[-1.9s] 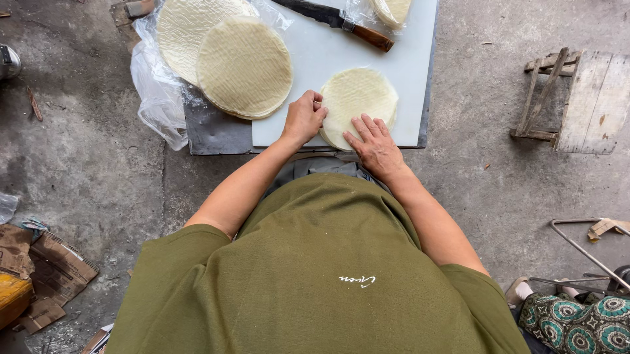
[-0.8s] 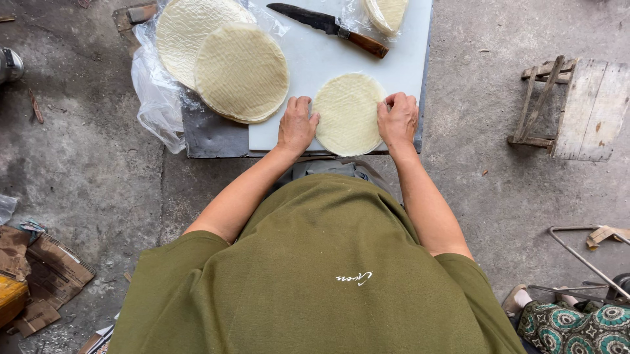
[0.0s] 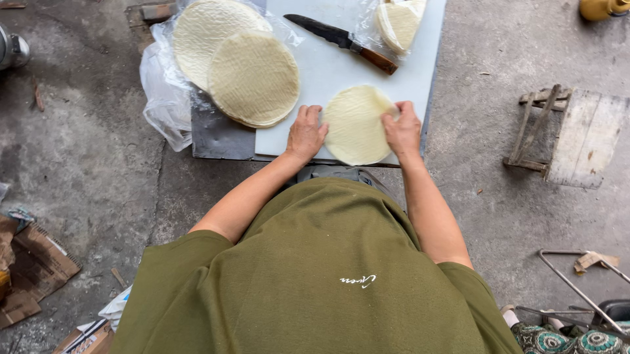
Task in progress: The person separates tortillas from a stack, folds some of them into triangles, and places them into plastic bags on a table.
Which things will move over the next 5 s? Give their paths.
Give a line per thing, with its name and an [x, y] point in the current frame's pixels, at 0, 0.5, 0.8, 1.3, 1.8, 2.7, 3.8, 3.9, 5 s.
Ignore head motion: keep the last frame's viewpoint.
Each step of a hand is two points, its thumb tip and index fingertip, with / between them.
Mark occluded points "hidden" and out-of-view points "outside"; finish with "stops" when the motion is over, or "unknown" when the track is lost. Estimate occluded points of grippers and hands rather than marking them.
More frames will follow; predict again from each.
small stack of tortillas: [253, 79] [256, 81] [267, 89] [271, 92] [273, 89] [277, 90] [277, 120] [277, 120] [278, 115]
left hand: [326, 125]/[319, 109] [232, 75]/[202, 56] [240, 80]/[231, 73] [259, 119]/[250, 91] [260, 111]/[256, 92] [261, 109]/[255, 91] [267, 122]/[261, 100] [265, 124]/[260, 102] [264, 122]/[262, 112]
right hand: [386, 118]/[393, 113] [390, 112]/[407, 94] [318, 105]/[322, 99] [270, 93]/[268, 95] [269, 98]/[268, 97] [273, 96]/[272, 97] [269, 105]/[269, 108] [269, 106]/[269, 108] [263, 113]/[269, 117]

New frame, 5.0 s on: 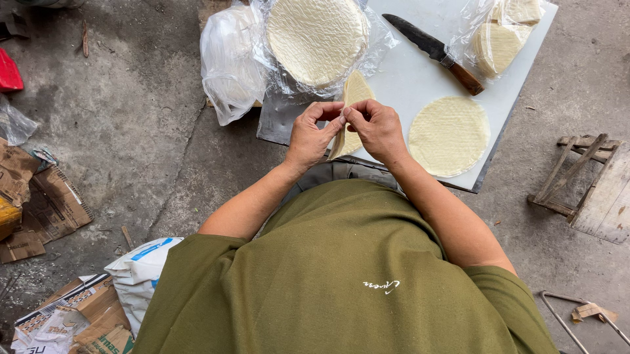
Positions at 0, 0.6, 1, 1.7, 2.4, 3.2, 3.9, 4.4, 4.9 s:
small stack of tortillas: [352, 113] [352, 115] [347, 118] [352, 113] [340, 117] [343, 123] [344, 109] [345, 101] [339, 65]
thin round tortilla: hidden hidden hidden hidden hidden hidden [387, 108] [429, 126] [538, 140]
left hand: [346, 119]/[344, 108] [340, 114]/[337, 110] [326, 112]/[322, 95] [337, 106]/[332, 116] [318, 107]/[320, 103] [324, 102]/[329, 113] [319, 92]/[331, 94] [315, 80]/[329, 82] [309, 46]/[324, 42]
right hand: [347, 109]/[347, 115] [345, 115]/[350, 117] [348, 120]/[352, 124] [362, 103]/[362, 106] [351, 110]/[355, 109] [362, 108]/[366, 101] [410, 90]/[402, 95] [476, 119]/[466, 121] [500, 133]/[497, 139]

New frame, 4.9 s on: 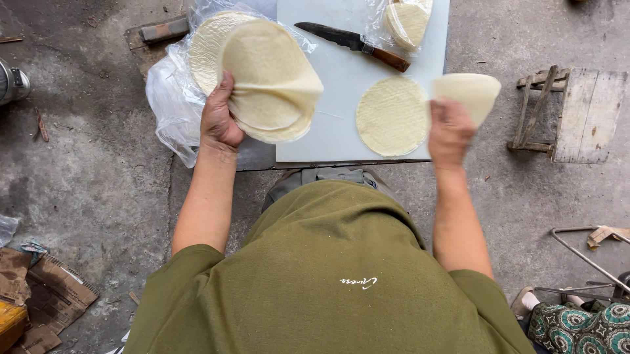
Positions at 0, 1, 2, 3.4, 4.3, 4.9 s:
small stack of tortillas: [269, 82] [274, 97] [273, 94] [276, 96] [319, 105] [321, 108]
thin round tortilla: [466, 98] [393, 113] [398, 116] [403, 118] stops
left hand: [226, 74]/[243, 66] [243, 98]/[236, 81] [372, 105]/[363, 87] [270, 93]/[238, 68] [296, 130]/[291, 110] [297, 124]/[289, 107]
right hand: [433, 101]/[435, 107] [355, 136]/[362, 126] [418, 108]/[423, 101] [369, 112]/[374, 101] [295, 119]/[298, 114] [299, 115]/[300, 118]

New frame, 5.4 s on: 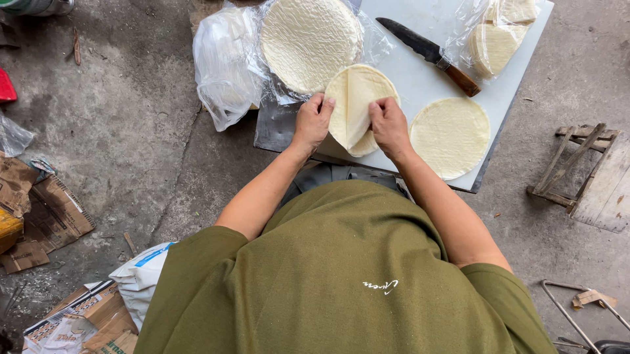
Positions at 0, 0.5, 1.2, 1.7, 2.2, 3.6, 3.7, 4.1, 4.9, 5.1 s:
small stack of tortillas: [354, 109] [358, 114] [355, 118] [378, 121] [367, 109] [307, 87] [312, 90] [321, 96] [359, 103] [361, 103]
thin round tortilla: hidden hidden [382, 115] [426, 123] [447, 138] [444, 131] [438, 132] [435, 132] [454, 132] [454, 132]
left hand: [336, 97]/[335, 99] [352, 105]/[350, 101] [357, 102]/[364, 106] [365, 95]/[376, 96] [344, 76]/[354, 74] [289, 69]/[298, 63] [293, 71]/[303, 64] [304, 76]/[314, 71] [348, 105]/[354, 103] [351, 107]/[356, 107]
right hand: [370, 101]/[370, 106] [352, 105]/[356, 99] [383, 98]/[383, 98] [438, 102]/[430, 101] [492, 129]/[483, 128] [468, 132]/[478, 129] [468, 133]/[476, 132] [470, 130]/[474, 131] [371, 112]/[371, 102] [370, 116]/[370, 107]

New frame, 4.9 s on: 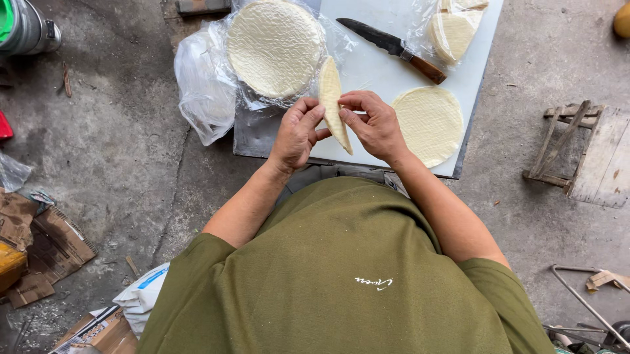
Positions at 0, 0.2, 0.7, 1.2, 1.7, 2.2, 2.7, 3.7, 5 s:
thin round tortilla: hidden hidden hidden hidden hidden hidden hidden [353, 100] [423, 119]
left hand: [318, 107]/[326, 105] [322, 109]/[328, 109] [324, 112]/[327, 114] [326, 115]/[328, 118] [327, 116]/[330, 118] [327, 115]/[332, 119] [325, 103]/[326, 107] [328, 91]/[332, 103] [300, 88]/[311, 79]
right hand: [341, 112]/[340, 102] [340, 116]/[340, 108] [338, 120]/[336, 114] [335, 125]/[337, 117] [338, 125]/[339, 116] [337, 125]/[337, 118] [347, 123]/[348, 120] [357, 105]/[356, 102] [457, 112]/[448, 112]

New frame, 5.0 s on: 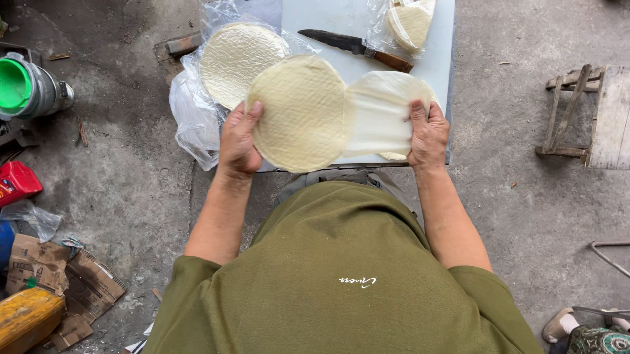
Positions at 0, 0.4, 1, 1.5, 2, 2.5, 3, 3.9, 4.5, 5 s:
small stack of tortillas: [297, 113] [225, 84] [249, 97] [260, 98] [322, 114] stops
thin round tortilla: [387, 114] [482, 119] [411, 109] [402, 112] [400, 119] stops
left hand: [258, 105]/[268, 95] [194, 85]/[203, 71] [215, 94]/[223, 81] [231, 95]/[239, 84] [305, 125]/[311, 117] [306, 125]/[311, 125] [308, 121]/[313, 123] [320, 128]/[312, 111] [325, 132]/[325, 127] [328, 128]/[318, 100]
right hand: [417, 101]/[411, 103] [499, 103]/[492, 110] [385, 126]/[388, 122] [369, 142]/[376, 130] [324, 123]/[325, 101] [325, 128]/[322, 112] [325, 133]/[324, 129] [328, 141]/[328, 129] [333, 133]/[332, 127] [334, 117]/[331, 111]

